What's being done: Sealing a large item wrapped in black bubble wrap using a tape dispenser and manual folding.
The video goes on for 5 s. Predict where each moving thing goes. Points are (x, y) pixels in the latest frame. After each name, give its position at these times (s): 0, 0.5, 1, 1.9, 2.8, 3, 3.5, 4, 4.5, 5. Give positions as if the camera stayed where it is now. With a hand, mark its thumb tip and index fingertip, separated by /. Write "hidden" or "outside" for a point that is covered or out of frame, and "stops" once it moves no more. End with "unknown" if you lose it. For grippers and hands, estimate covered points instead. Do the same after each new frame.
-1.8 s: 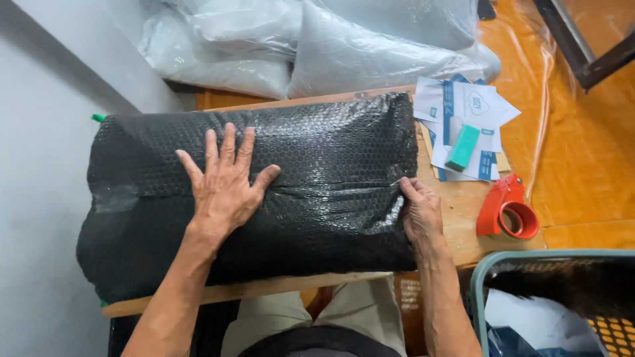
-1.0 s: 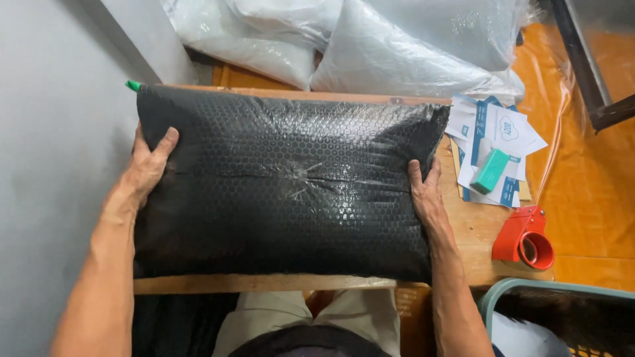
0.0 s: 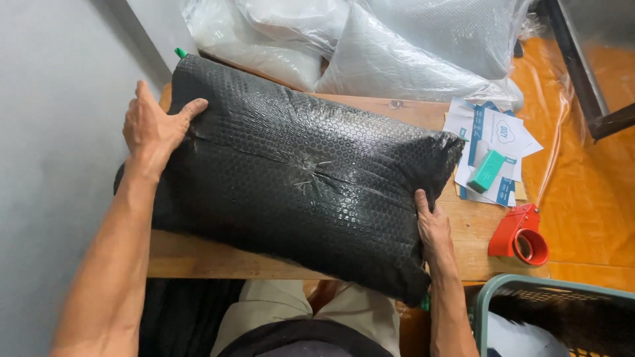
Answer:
black bubble-wrapped package: (302, 175) (303, 171) (316, 143) stops
red tape dispenser: (518, 238) (518, 238) (518, 238) (518, 238) (518, 238) (518, 238) (518, 238) (518, 238) (522, 229) (467, 292)
left hand: (205, 96)/(141, 83) (244, 219)/(231, 210) (247, 132)/(233, 118) (317, 242)/(325, 229) (327, 239)/(323, 243) (327, 238)/(325, 241) (320, 245)/(326, 242) (316, 251)/(331, 241) (324, 250)/(337, 241) (350, 254)/(373, 234)
right hand: (421, 189)/(419, 202) (418, 223)/(412, 234) (336, 254)/(335, 250) (319, 244)/(318, 234) (320, 254)/(315, 248) (318, 254)/(318, 244) (319, 255)/(322, 241) (364, 281)/(359, 286) (505, 221)/(522, 236) (492, 312)/(469, 289)

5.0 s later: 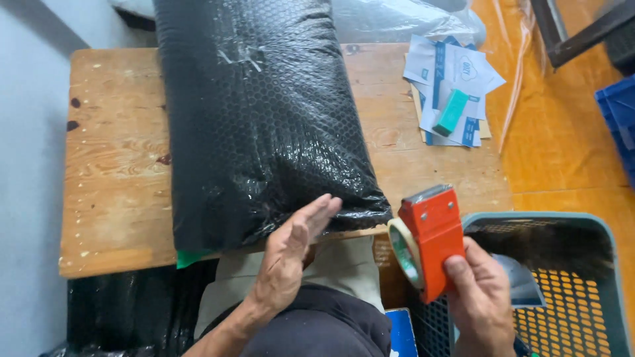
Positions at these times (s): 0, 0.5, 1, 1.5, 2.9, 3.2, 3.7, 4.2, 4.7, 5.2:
red tape dispenser: (430, 243) (344, 270) (327, 272) (326, 294) (324, 284) (353, 282) (386, 268) (448, 198) (446, 172) (449, 180)
strip of clear tape: hidden hidden hidden (284, 236) (332, 287) (366, 298) (394, 279) (374, 263) (336, 250) (328, 256)
left hand: (299, 224)/(329, 197) (302, 231)/(309, 205) (297, 229)/(298, 212) (260, 207)/(250, 186) (361, 328)/(376, 310) outside/(421, 344) outside (373, 258)/(366, 216) (307, 231)/(330, 205) (298, 224)/(317, 198)
right hand: (455, 259)/(433, 238) (357, 280)/(345, 273) (310, 303)/(334, 281) (316, 326)/(332, 306) (328, 309)/(332, 301) (344, 302)/(344, 290) (364, 279)/(394, 295) (422, 205)/(452, 212) (427, 180)/(468, 168) (321, 309)/(317, 313)

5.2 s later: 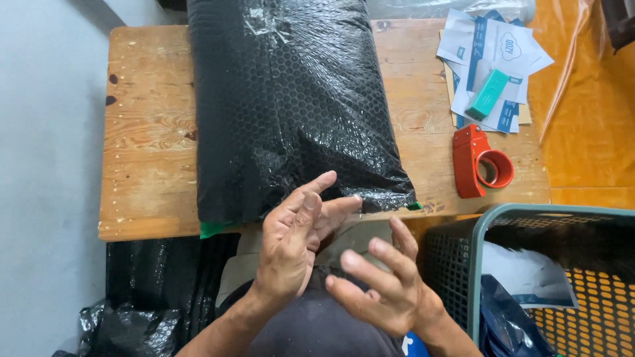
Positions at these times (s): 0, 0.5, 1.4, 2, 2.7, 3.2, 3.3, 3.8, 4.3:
strip of clear tape: (342, 230) (363, 303) (360, 285) (349, 298) (354, 184) (341, 223) (338, 244) (328, 234) (325, 213)
left hand: (313, 195)/(334, 173) (355, 258)/(370, 247) (299, 223)/(301, 217) (269, 221)/(242, 213) (284, 196)/(279, 193) (304, 178)/(301, 193) (306, 184)/(296, 186) (310, 180)/(298, 182) (314, 178)/(303, 184)
right hand: (333, 283)/(329, 285) (371, 306)/(368, 289) (385, 236)/(379, 236) (359, 258)/(360, 254) (349, 187)/(341, 177) (344, 209)/(341, 197) (344, 236)/(342, 225) (331, 229)/(328, 227) (323, 206)/(320, 205)

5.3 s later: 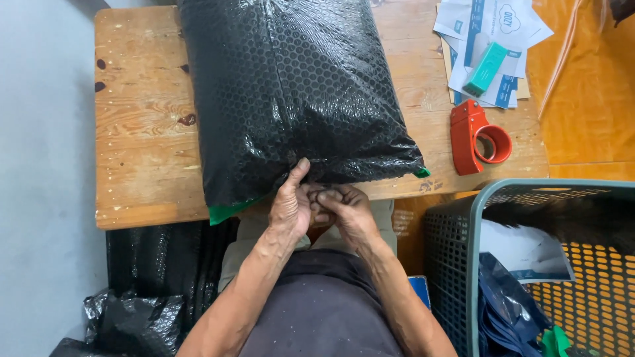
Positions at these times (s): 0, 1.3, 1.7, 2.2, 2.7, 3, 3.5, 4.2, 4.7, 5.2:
black bubble-wrapped package: (286, 52) (286, 54) (282, 53) (280, 55) (264, 54) (265, 51) (267, 55) (271, 49) stops
strip of clear tape: (319, 198) (326, 219) (322, 203) (320, 200) (308, 168) (306, 156) hidden hidden hidden hidden
left hand: (315, 165)/(321, 171) (317, 173)/(302, 157) (314, 167)/(301, 155) (314, 165)/(298, 153) (310, 160)/(312, 157) (301, 174)/(316, 166) (305, 156)/(295, 140) (298, 134)/(290, 135) stops
right hand: (317, 196)/(319, 187) (334, 226)/(324, 221) (329, 214)/(322, 213) (324, 216)/(317, 214) (302, 150)/(304, 151) (303, 138)/(306, 135) (307, 136)/(320, 132) (320, 119)/(328, 111) (316, 143)/(326, 109) (327, 120)/(332, 108)

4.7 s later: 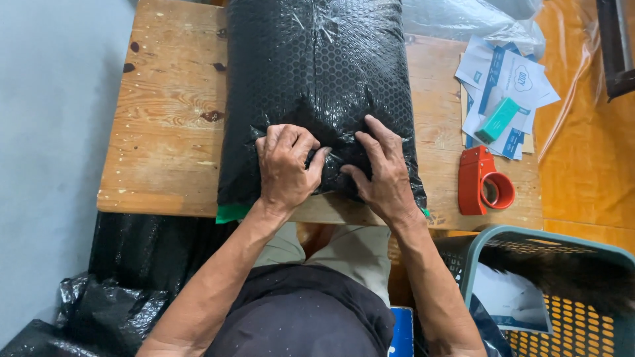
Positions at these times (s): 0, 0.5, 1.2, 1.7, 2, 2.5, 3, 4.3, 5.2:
left hand: (324, 150)/(318, 150) (324, 150)/(317, 151) (326, 148)/(316, 148) (329, 146)/(317, 149) (328, 148)/(317, 150) (325, 148)/(317, 150) (324, 146)/(318, 149) (316, 126)/(294, 70) unknown
right hand: (340, 164)/(358, 133) (356, 144)/(362, 134) (315, 192)/(359, 128) (339, 202)/(363, 133) (354, 176)/(362, 133) (332, 154)/(362, 134) (328, 191)/(360, 131) (329, 193)/(324, 182) (385, 159)/(353, 142)

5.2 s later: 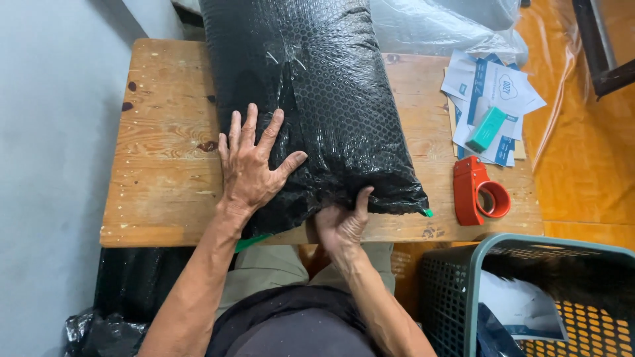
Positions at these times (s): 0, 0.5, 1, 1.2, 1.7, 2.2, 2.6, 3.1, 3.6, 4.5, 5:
black bubble-wrapped package: (300, 94) (304, 95) (301, 91) (303, 91) (303, 89) (310, 85) (312, 82) (315, 83) (317, 82) (314, 86) (309, 81)
right hand: (376, 180)/(345, 163) (301, 194)/(273, 192) (319, 173)/(349, 132) (340, 168)/(348, 136) (316, 182)/(353, 133) (337, 164)/(363, 116) (427, 199)/(422, 184) (410, 226)/(410, 213) (392, 202)/(401, 195) (392, 216)/(401, 201) (369, 209)/(379, 205)

